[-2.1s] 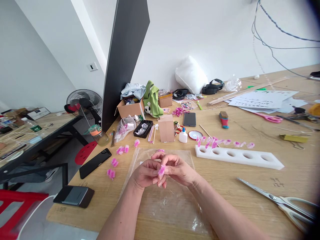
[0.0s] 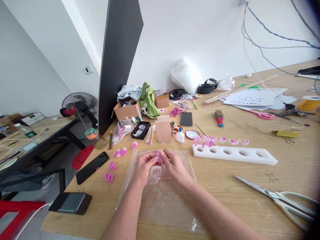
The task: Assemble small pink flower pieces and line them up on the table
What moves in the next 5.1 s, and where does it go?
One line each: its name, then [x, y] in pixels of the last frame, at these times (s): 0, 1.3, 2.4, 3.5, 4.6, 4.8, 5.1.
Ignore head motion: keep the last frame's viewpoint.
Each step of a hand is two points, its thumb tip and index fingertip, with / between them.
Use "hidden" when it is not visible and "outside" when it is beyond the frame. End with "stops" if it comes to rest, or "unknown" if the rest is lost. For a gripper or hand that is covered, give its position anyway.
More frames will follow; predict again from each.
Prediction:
left hand: [160, 157]/[160, 157] [157, 154]/[157, 156] [157, 154]/[157, 156] [159, 155]/[159, 157] [153, 152]/[152, 154] [151, 150]/[152, 157] [155, 154]/[154, 155]
right hand: [160, 152]/[165, 161] [158, 155]/[159, 164] [156, 156]/[158, 163] [159, 154]/[162, 162] [153, 161]/[156, 166] stops

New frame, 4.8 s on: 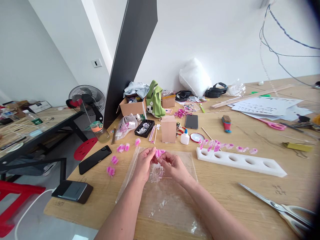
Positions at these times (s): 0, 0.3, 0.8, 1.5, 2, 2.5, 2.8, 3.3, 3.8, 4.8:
left hand: [156, 148]/[157, 155] [159, 153]/[158, 154] [159, 154]/[157, 152] [159, 154]/[157, 154] [163, 157]/[161, 157] [163, 157]/[162, 157] [164, 158]/[163, 158] [164, 157]/[163, 158] [165, 157]/[165, 160] [162, 154]/[161, 157]
right hand: [159, 159]/[160, 163] [159, 160]/[160, 165] [159, 159]/[160, 163] [158, 160]/[161, 167] [162, 153]/[162, 156] [163, 152]/[163, 157] [163, 152]/[164, 158] [164, 151]/[163, 157] [164, 152]/[165, 157] [162, 154]/[163, 158]

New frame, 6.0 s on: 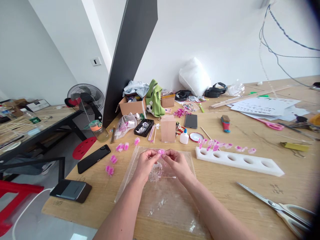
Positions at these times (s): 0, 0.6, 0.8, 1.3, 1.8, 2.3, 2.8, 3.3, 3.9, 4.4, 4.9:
right hand: [162, 154]/[162, 157] [163, 154]/[163, 160] [161, 154]/[164, 159] [165, 149]/[163, 156] [168, 147]/[162, 153] [162, 152]/[163, 157] [163, 150]/[162, 158] [160, 155]/[161, 160] [162, 151]/[163, 158] [164, 150]/[164, 155] [165, 150]/[166, 156]

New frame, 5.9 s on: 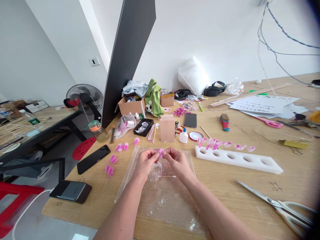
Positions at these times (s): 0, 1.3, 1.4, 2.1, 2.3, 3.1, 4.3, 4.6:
pink flower piece: [161, 152] [161, 152] [160, 152] [163, 150] [162, 151] [168, 161] [148, 150] [148, 150]
left hand: [161, 153]/[160, 157] [161, 152]/[159, 157] [158, 148]/[160, 154] [164, 155]/[162, 157] [164, 155]/[162, 158] [157, 161]/[163, 161] [146, 153]/[144, 154] [142, 153]/[141, 153]
right hand: [162, 151]/[163, 157] [162, 151]/[162, 156] [162, 151]/[163, 155] [168, 145]/[166, 153] [165, 149]/[165, 154] [179, 142]/[171, 145] [184, 140]/[178, 144] [183, 140]/[177, 145]

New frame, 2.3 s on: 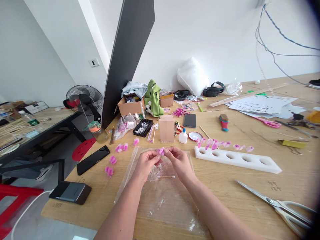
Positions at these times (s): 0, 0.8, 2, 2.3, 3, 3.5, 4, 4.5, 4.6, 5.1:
pink flower piece: [162, 151] [167, 162] [148, 150] stops
pink flower piece: [110, 173] [110, 173] [110, 173] [110, 173] [110, 173] [110, 173] [138, 151] [160, 144] stops
left hand: [163, 155]/[162, 158] [156, 162]/[162, 161] [145, 153]/[144, 155] [142, 153]/[141, 154] [105, 179]/[106, 182] [104, 186]/[109, 180] [136, 156]/[136, 160] [162, 149]/[161, 154] [160, 149]/[160, 154] [161, 151]/[160, 151]
right hand: [164, 149]/[164, 154] [178, 143]/[171, 146] [184, 140]/[178, 144] [182, 141]/[177, 145] [179, 143]/[176, 146] [178, 143]/[177, 146] [174, 144]/[173, 149] [162, 152]/[160, 152] [161, 153]/[159, 155] [160, 155]/[159, 161]

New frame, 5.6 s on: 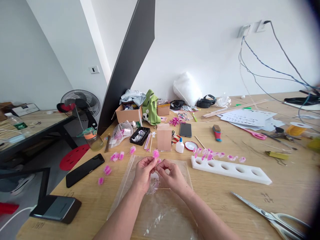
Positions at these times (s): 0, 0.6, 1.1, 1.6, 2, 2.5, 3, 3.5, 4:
pink flower piece: [156, 154] [158, 157] [161, 159] stops
left hand: [158, 159]/[156, 161] [161, 162]/[160, 164] [164, 164]/[163, 166] [164, 165]/[163, 166] [162, 162]/[159, 160] [158, 161]/[158, 163] [158, 160]/[158, 164] [160, 163]/[161, 166] [162, 162]/[161, 167]
right hand: [158, 167]/[157, 173] [163, 159]/[162, 164] [163, 159]/[161, 160] [164, 160]/[165, 163] [164, 160]/[164, 165] [162, 161]/[162, 166] [169, 157]/[166, 166] [164, 159]/[168, 171] [164, 161]/[167, 171]

